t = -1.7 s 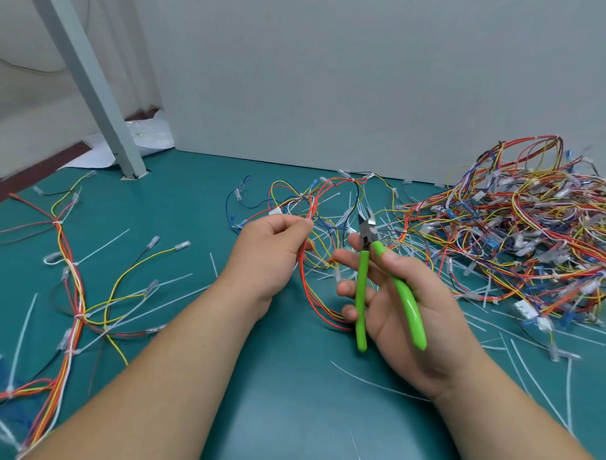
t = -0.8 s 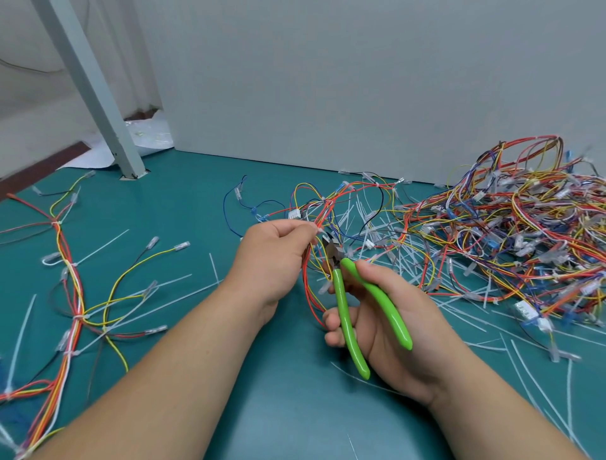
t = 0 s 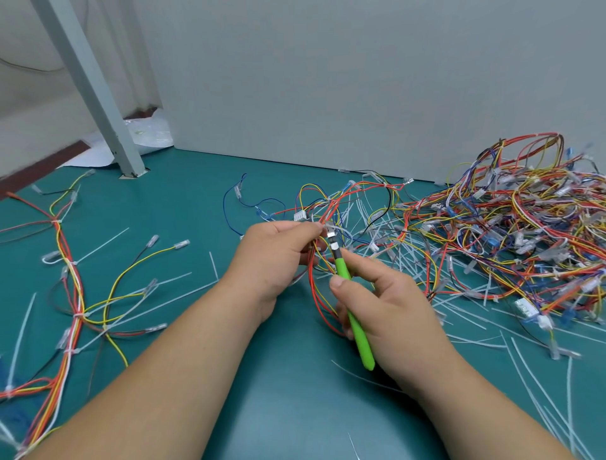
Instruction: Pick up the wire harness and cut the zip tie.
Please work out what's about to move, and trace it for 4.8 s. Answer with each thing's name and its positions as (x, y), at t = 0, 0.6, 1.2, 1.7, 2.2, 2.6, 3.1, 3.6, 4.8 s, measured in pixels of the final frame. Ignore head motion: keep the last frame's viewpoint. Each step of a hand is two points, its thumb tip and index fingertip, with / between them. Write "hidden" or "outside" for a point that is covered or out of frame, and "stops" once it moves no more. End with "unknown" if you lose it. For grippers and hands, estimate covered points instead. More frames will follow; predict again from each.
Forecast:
green-handled wire cutters: (347, 285) (345, 278) (348, 277) (348, 275) (347, 273) (348, 272) (349, 272) (368, 262) (399, 260)
small multicolored wire harness: (319, 230) (320, 229) (321, 229) (320, 229) (320, 228) (321, 228) (322, 227) (322, 226) (278, 193)
left hand: (323, 224)/(332, 236) (323, 222)/(335, 236) (325, 223)/(338, 235) (325, 223)/(336, 238) (325, 225)/(336, 238) (325, 223)/(335, 237) (324, 222)/(336, 235) (322, 221)/(331, 230) (268, 185)/(274, 177)
right hand: (330, 280)/(322, 251) (322, 293)/(326, 246) (328, 289)/(331, 253) (333, 288)/(328, 251) (335, 286)/(328, 257) (334, 285)/(327, 254) (333, 283)/(329, 246) (348, 270)/(349, 251) (376, 254)/(381, 233)

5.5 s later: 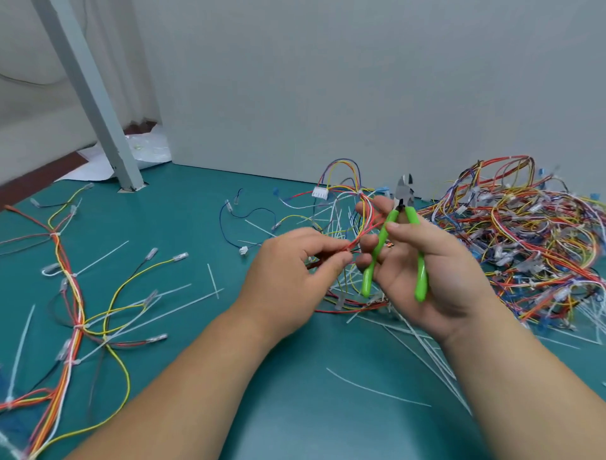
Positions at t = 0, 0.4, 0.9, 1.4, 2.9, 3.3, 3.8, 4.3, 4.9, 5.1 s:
green-handled wire cutters: (400, 228) (387, 209) (409, 188) (409, 188) (354, 227) (351, 227) (337, 233) (368, 205) (321, 248) (336, 239)
small multicolored wire harness: (358, 237) (331, 222) (340, 206) (348, 193) (313, 223) (306, 220) (299, 218) (269, 205) (266, 207) (290, 205)
left hand: (347, 252)/(351, 247) (278, 197)/(292, 215) (332, 252)/(327, 245) (307, 220)/(273, 211) (284, 196)/(300, 201) (282, 203)/(290, 214) (313, 228)/(318, 217) (260, 190)/(270, 186) (275, 190)/(274, 187) (298, 206)/(299, 189)
right hand: (378, 231)/(364, 199) (374, 212)/(348, 179) (403, 184)/(378, 151) (395, 182)/(383, 149) (336, 250)/(321, 200) (335, 256)/(318, 202) (329, 263)/(300, 197) (347, 220)/(340, 190) (272, 265)/(297, 234) (294, 242)/(317, 230)

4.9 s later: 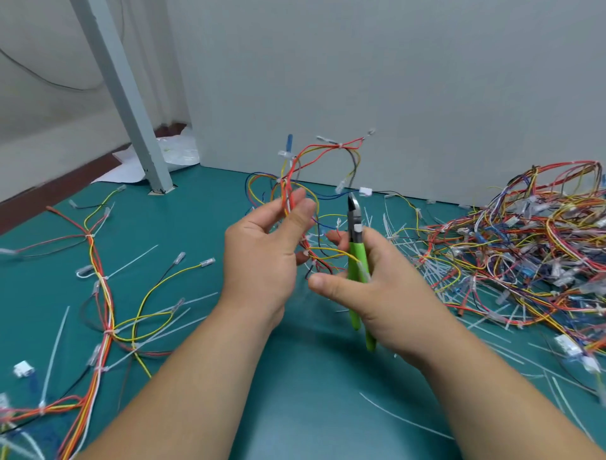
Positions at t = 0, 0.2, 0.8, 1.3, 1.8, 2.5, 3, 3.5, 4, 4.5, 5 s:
green-handled wire cutters: (359, 264) (373, 253) (418, 157) (429, 51) (442, 131) (422, 181) (471, 180) (366, 296) (365, 297) (355, 286) (344, 289)
small multicolored wire harness: (301, 218) (327, 217) (376, 180) (375, 94) (374, 159) (373, 229) (403, 252) stops
white zip tie offcut: hidden hidden hidden hidden hidden (314, 204) (324, 222) (334, 238) (328, 251) (316, 240) (308, 229)
left hand: (309, 198)/(307, 194) (333, 216)/(335, 198) (340, 212)/(319, 206) (383, 263)/(383, 240) (279, 235)/(297, 209) (314, 213)/(325, 221) (314, 219)/(321, 232) (333, 239)/(336, 252) (323, 239)/(319, 253) (313, 237)/(320, 244) (302, 223)/(310, 236)
right hand: (306, 282)/(330, 246) (328, 255)/(352, 242) (379, 144)/(392, 135) (406, 5)/(415, 2) (423, 95)/(432, 96) (399, 157)/(400, 166) (468, 138)/(448, 142) (370, 282)/(327, 267) (359, 309)/(338, 274) (352, 298)/(333, 268) (344, 293)/(322, 277)

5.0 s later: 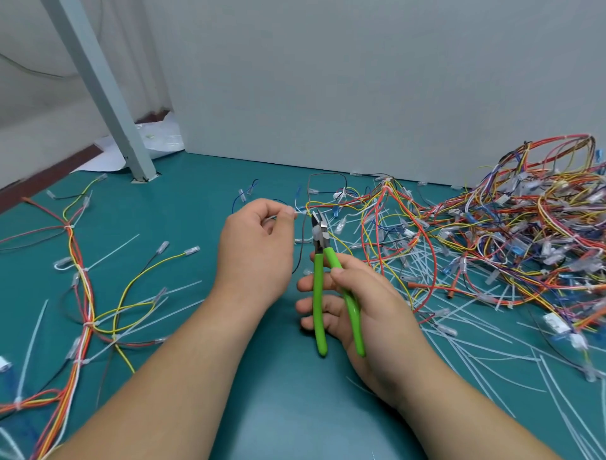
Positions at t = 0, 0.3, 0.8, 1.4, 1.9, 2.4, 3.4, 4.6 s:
green-handled wire cutters: (329, 273) (316, 281) (321, 278) stops
left hand: (286, 207)/(294, 220) (289, 207)/(297, 219) (287, 204)/(292, 219) (292, 208)/(297, 223) (294, 208)/(300, 222) (297, 213)/(301, 230) (303, 212)/(306, 228) (301, 210)/(304, 226)
right hand: (328, 277)/(306, 262) (319, 271)/(296, 272) (314, 275)/(295, 265) (316, 273)/(297, 263) (322, 266)/(302, 261) (319, 270)/(301, 261) (331, 259)/(301, 268) (322, 265)/(305, 281)

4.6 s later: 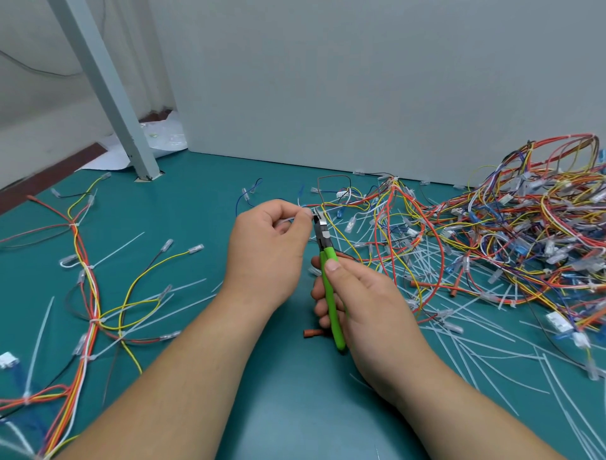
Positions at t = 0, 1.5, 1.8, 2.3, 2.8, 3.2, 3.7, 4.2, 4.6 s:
green-handled wire cutters: (329, 275) (336, 266) (355, 256) (482, 188) (405, 195) (408, 158) outside outside outside
small multicolored wire harness: (389, 233) (389, 233) (389, 233) (389, 233) (375, 251) (377, 232) (384, 75) (389, 40) outside
left hand: (305, 208)/(308, 224) (293, 227)/(304, 236) (313, 201)/(321, 225) (332, 228)/(334, 248) (342, 244)/(335, 253) (327, 235)/(321, 258) (337, 231)/(324, 261) (339, 245)/(322, 266) (340, 247)/(323, 268)
right hand: (327, 264)/(309, 279) (327, 270)/(310, 260) (347, 259)/(330, 246) (435, 203)/(437, 183) (381, 203)/(365, 187) (384, 174)/(372, 154) outside outside outside

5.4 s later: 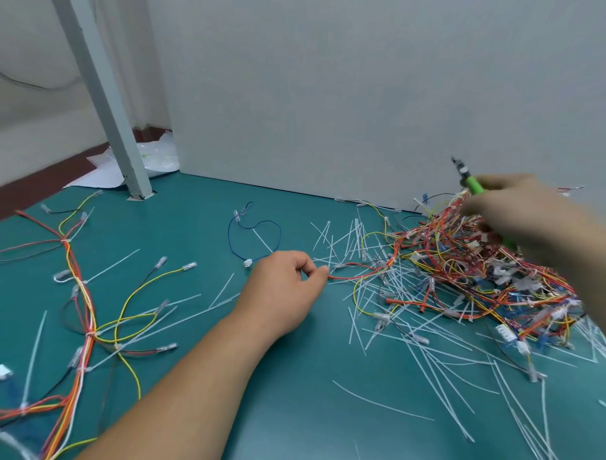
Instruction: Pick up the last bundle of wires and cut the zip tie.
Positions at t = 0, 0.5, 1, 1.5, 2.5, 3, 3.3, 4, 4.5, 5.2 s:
green-handled wire cutters: (478, 194) (369, 260) (341, 282) (331, 287) (331, 286) (350, 282) (341, 281) (341, 279) (342, 281) (346, 274)
long zip-tied wire harness: (92, 334) (92, 334) (92, 334) (92, 334) (131, 303) (265, 323) (261, 324) (254, 325) (224, 306) (281, 373)
left hand: (324, 265)/(310, 285) (319, 260)/(307, 278) (306, 247)/(296, 257) (110, 296)/(62, 267) (125, 234)/(127, 247) (259, 258)/(260, 258) (239, 242)/(196, 276) (217, 244)/(208, 251) (203, 177)/(213, 168) (287, 216)/(302, 219)
right hand: (459, 207)/(455, 184) (344, 262)/(344, 254) (327, 286)/(319, 278) (315, 298)/(308, 284) (313, 297)/(309, 284) (334, 285)/(328, 273) (322, 286)/(320, 273) (324, 288)/(319, 271) (325, 287)/(321, 271) (336, 273)/(325, 253)

